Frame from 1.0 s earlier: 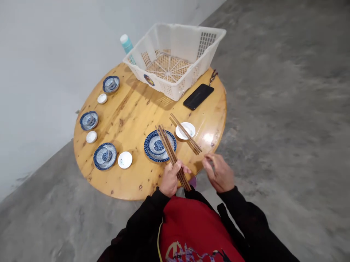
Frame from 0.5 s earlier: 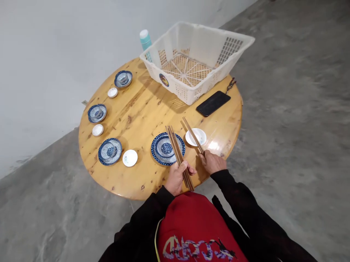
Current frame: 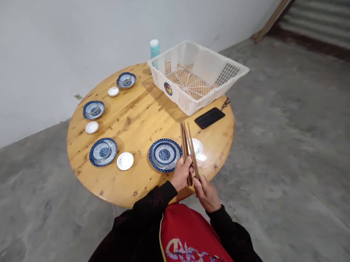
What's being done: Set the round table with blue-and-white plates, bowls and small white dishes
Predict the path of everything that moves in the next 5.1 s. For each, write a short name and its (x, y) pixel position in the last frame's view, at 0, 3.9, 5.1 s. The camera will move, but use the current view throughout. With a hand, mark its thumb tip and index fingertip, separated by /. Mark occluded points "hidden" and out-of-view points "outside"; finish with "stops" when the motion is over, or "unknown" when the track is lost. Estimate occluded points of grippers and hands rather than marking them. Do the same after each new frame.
bundle of wooden chopsticks: (186, 153) (228, 161) (291, 105)
left hand: (194, 154)/(191, 161) (222, 178)/(216, 180) (295, 135)/(288, 143)
right hand: (195, 179)/(196, 184) (215, 162)/(216, 176) unknown

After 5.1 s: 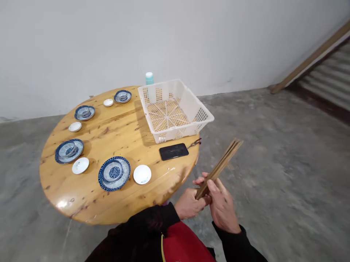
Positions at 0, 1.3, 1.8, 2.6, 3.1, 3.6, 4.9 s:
bundle of wooden chopsticks: (219, 169) (180, 110) (182, 112) (185, 116) (184, 116) (184, 117) (179, 122)
left hand: (211, 200)/(203, 206) (145, 184)/(147, 188) (148, 178)/(149, 181) (146, 179)/(147, 182) (147, 179)/(148, 181) (147, 179)/(149, 181) (150, 189)/(152, 189)

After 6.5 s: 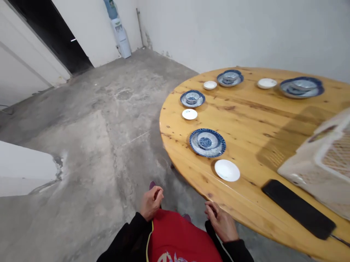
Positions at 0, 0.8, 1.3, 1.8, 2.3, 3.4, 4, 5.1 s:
left hand: (161, 192)/(163, 194) (128, 145)/(131, 148) (127, 118)/(128, 122) (135, 95)/(137, 99) (146, 81)/(148, 85) (183, 53)/(182, 58) (206, 46)/(204, 51) (302, 48)/(296, 52)

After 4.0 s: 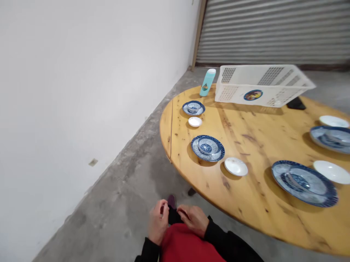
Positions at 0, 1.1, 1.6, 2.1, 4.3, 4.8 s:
blue-and-white bowl: (194, 107) (194, 107) (196, 107) (204, 113) (190, 150) (197, 163)
blue-and-white bowl: (207, 147) (207, 147) (207, 147) (207, 147) (189, 149) hidden
left hand: (166, 205)/(169, 206) (182, 107)/(181, 110) (191, 102)/(190, 106) (195, 105)/(195, 107) (196, 140)/(193, 144) (201, 151)/(201, 155)
right hand: (180, 211)/(177, 214) (183, 151)/(181, 156) (182, 150)/(181, 156) (196, 141)/(194, 147) (201, 152)/(199, 149) (208, 167)/(206, 164)

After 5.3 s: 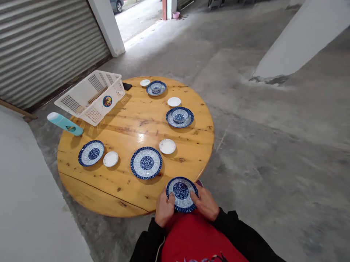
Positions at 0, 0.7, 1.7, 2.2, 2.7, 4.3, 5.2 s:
blue-and-white bowl: (182, 194) (251, 157) (206, 113) (187, 111) (182, 117) (202, 111) (220, 78)
blue-and-white bowl: (180, 116) (180, 116) (180, 116) hidden hidden (204, 112) hidden
left hand: (173, 192)/(176, 189) (242, 158)/(240, 155) (199, 118)/(199, 121) (182, 116)/(181, 120) (180, 120)/(173, 123) (199, 112)/(195, 113) (218, 81)/(214, 83)
right hand: (190, 191)/(185, 187) (260, 155)/(248, 155) (210, 108)/(207, 113) (189, 105)/(190, 109) (185, 110)/(178, 110) (203, 105)/(197, 110) (222, 73)/(216, 79)

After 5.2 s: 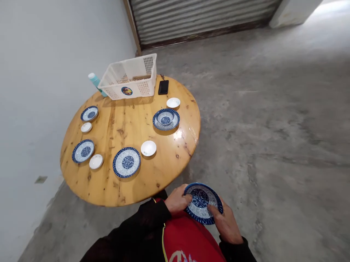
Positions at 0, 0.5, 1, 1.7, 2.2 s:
blue-and-white bowl: (202, 202) (205, 168) (187, 132) (168, 115) (167, 119)
left hand: (191, 197)/(194, 193) (195, 161)/(198, 164) (177, 133)/(179, 133) (161, 119)/(161, 120) (161, 121)/(159, 123)
right hand: (208, 203)/(204, 195) (210, 166)/(207, 165) (189, 129)/(188, 131) (172, 110)/(173, 112) (172, 115)/(170, 116)

